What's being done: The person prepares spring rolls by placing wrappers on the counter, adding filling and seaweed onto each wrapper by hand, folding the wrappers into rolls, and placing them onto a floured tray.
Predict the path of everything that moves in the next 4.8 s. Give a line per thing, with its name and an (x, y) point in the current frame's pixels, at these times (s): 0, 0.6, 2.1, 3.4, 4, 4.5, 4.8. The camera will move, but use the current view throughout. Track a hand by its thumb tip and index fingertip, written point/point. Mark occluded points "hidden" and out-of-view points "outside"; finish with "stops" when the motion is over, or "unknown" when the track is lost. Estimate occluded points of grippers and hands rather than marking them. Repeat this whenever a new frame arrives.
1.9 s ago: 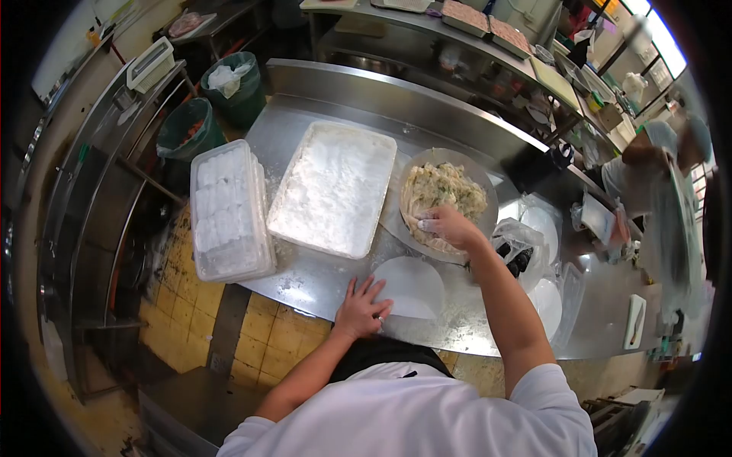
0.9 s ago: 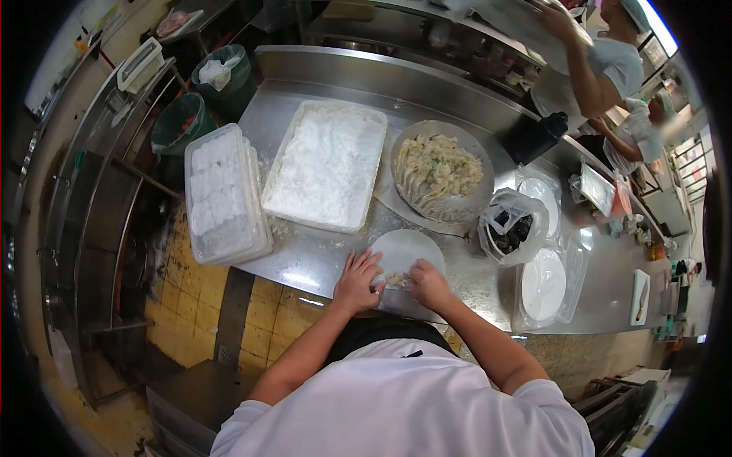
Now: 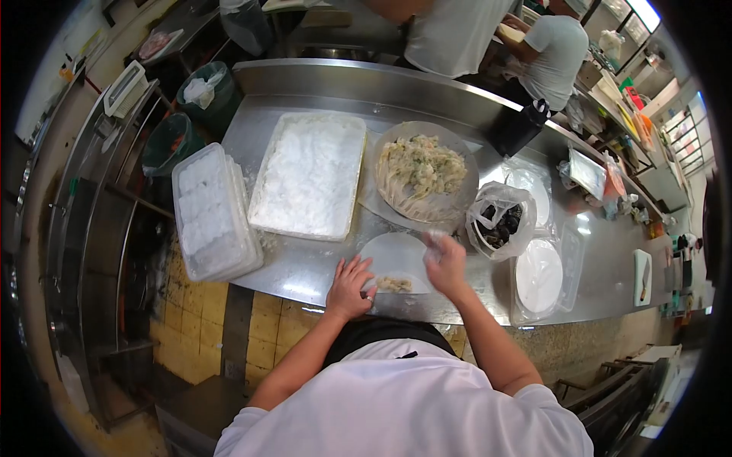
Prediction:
dark seaweed piece: hidden hidden hidden hidden (489, 240) (395, 281) (394, 284)
right hand: (430, 252)/(426, 234) (439, 208)/(440, 207) (440, 255)/(449, 227) (497, 257)/(497, 254) (498, 249)/(489, 237) (403, 286)/(398, 278) (404, 286)/(402, 280)

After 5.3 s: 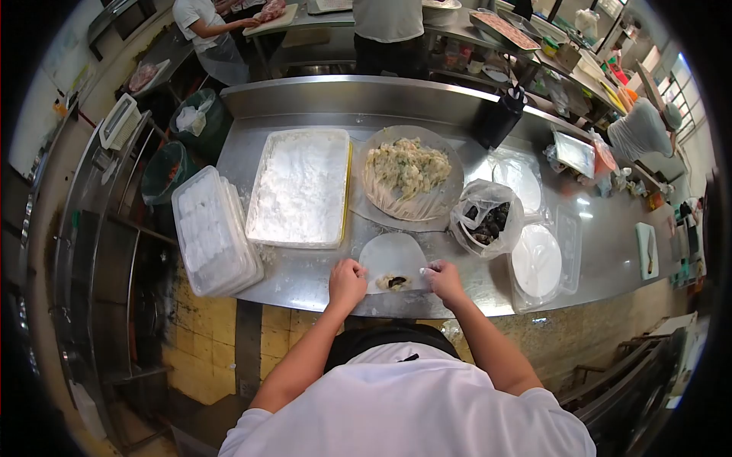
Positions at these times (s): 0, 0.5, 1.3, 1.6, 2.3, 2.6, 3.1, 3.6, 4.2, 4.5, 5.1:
round white spring roll wrapper: (393, 264) (392, 266) (396, 272) (397, 270) (398, 293) (398, 294) (399, 286) (401, 280) stops
left hand: (365, 271)/(357, 269) (376, 291)/(368, 294) (385, 297)/(388, 275) (380, 295)/(385, 271) (386, 322)/(397, 300) (390, 312)/(396, 301) (397, 289)/(395, 282) (394, 287)/(396, 277) stops
right hand: (419, 273)/(422, 276) (417, 287)/(423, 287) (403, 295)/(401, 288) (402, 296)/(401, 289) (408, 322)/(405, 303) (407, 316)/(407, 307) (405, 307)/(406, 298) (408, 293)/(409, 286) (430, 238)/(441, 215) (400, 236)/(395, 219) (424, 281)/(404, 268)

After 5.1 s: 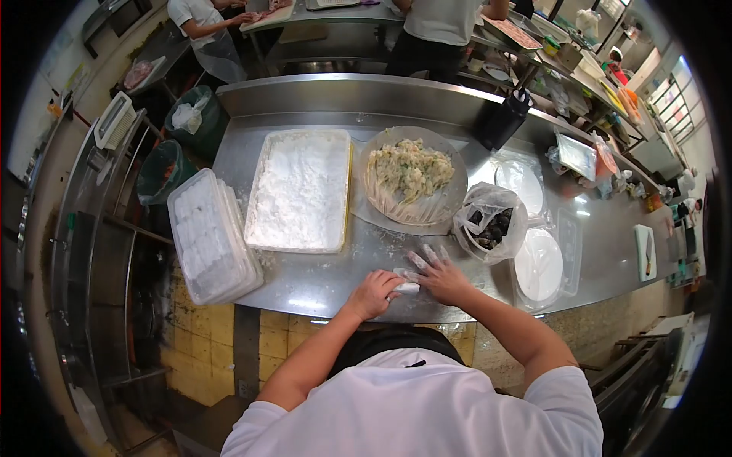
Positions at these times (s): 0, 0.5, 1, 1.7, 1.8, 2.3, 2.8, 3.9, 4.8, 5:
round white spring roll wrapper: (404, 282) (403, 282) (400, 267) (276, 224) (271, 230) stops
round white spring roll wrapper: (538, 264) (538, 264) (538, 264) (538, 264) (538, 264) (538, 264) (539, 262) (387, 273) (388, 266) (388, 266)
left hand: (398, 296)/(403, 281) (398, 290)/(402, 276) (396, 269)/(397, 253) (362, 286)/(354, 268) (361, 285)/(353, 268) (389, 290)/(387, 272) (416, 296)/(417, 277) (366, 307)/(369, 300) (372, 292)/(374, 282) (373, 292)/(373, 282)
right hand: (426, 286)/(406, 273) (407, 296)/(410, 285) (406, 279)/(408, 262) (279, 227)/(274, 210) (281, 227)/(275, 212) (466, 291)/(471, 280) (522, 288)/(525, 286) (405, 305)/(407, 300) (433, 267)/(439, 243) (421, 199)/(421, 189)

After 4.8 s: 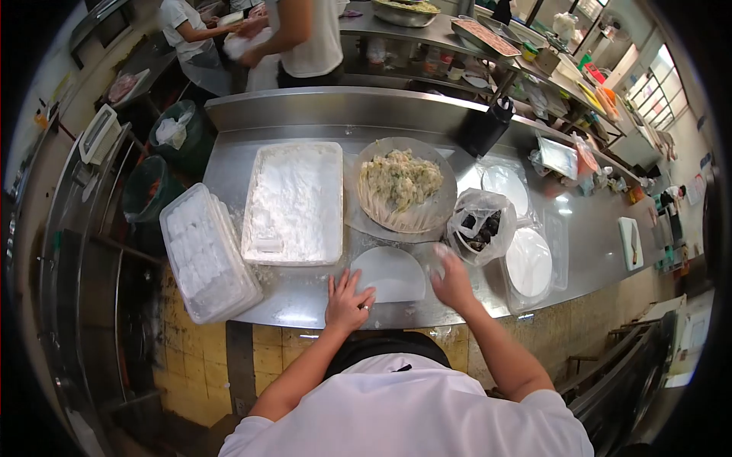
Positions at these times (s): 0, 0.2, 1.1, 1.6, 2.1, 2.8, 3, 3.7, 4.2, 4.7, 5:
portion of beige filling: hidden hidden (389, 217) (386, 284) (380, 289) stops
right hand: (431, 272)/(435, 249) (415, 208)/(414, 198) (387, 217)/(388, 214) (383, 282)/(379, 277) (390, 298)/(389, 293) (423, 231)/(417, 225) (410, 213)/(406, 209) (410, 218)/(403, 217) (389, 217)/(386, 216) (390, 290)/(385, 286) (402, 295)/(396, 287)

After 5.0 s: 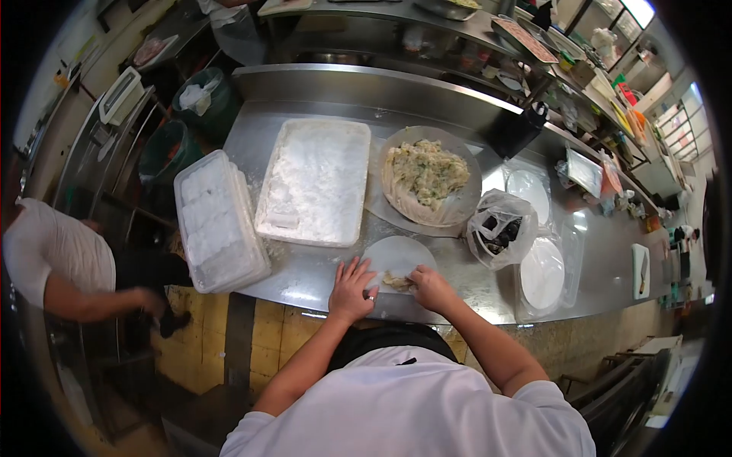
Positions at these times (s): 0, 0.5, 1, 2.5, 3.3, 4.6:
right hand: (413, 288)/(408, 279) (454, 271)/(449, 264) (498, 251)/(489, 247) (492, 265)/(493, 264) (496, 247)/(493, 243) (506, 247)/(507, 242)

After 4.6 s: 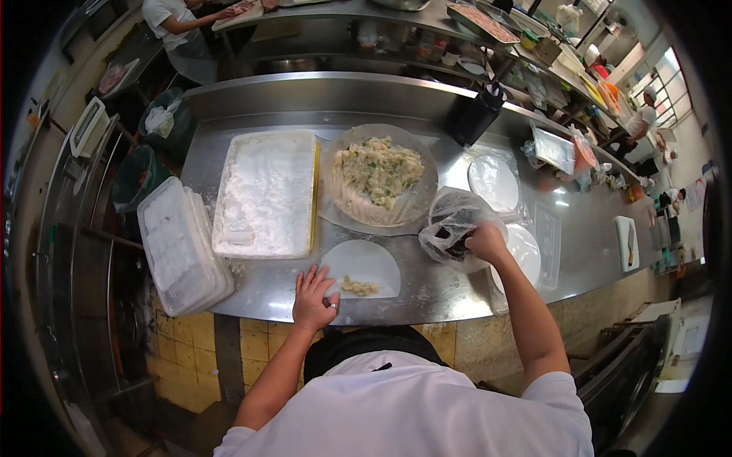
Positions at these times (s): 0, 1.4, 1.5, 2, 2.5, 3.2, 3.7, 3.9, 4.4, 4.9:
round white spring roll wrapper: (360, 270) (360, 270) (360, 270) (362, 273) (358, 273) (359, 282) (358, 293) (359, 296) (358, 305) (355, 302)
dark seaweed piece: (461, 243) (358, 287) (359, 287) (364, 289) (363, 288) hidden hidden hidden hidden hidden
left hand: (335, 296)/(332, 282) (335, 297)/(333, 281) (334, 296)/(332, 281) (328, 278)/(323, 267) (338, 301)/(335, 302) (357, 308)/(354, 290) (352, 324)/(353, 288) (351, 331)/(354, 298) (349, 327)/(355, 313) (353, 309)/(353, 306)
right hand: (471, 239)/(472, 234) (366, 290)/(363, 286) (370, 289)/(368, 283) (386, 278)/(394, 278) (385, 294)/(390, 291) (371, 303)/(366, 296) (372, 314)/(368, 295) (376, 330)/(365, 303) (372, 328)/(366, 316) (365, 313)/(365, 305)

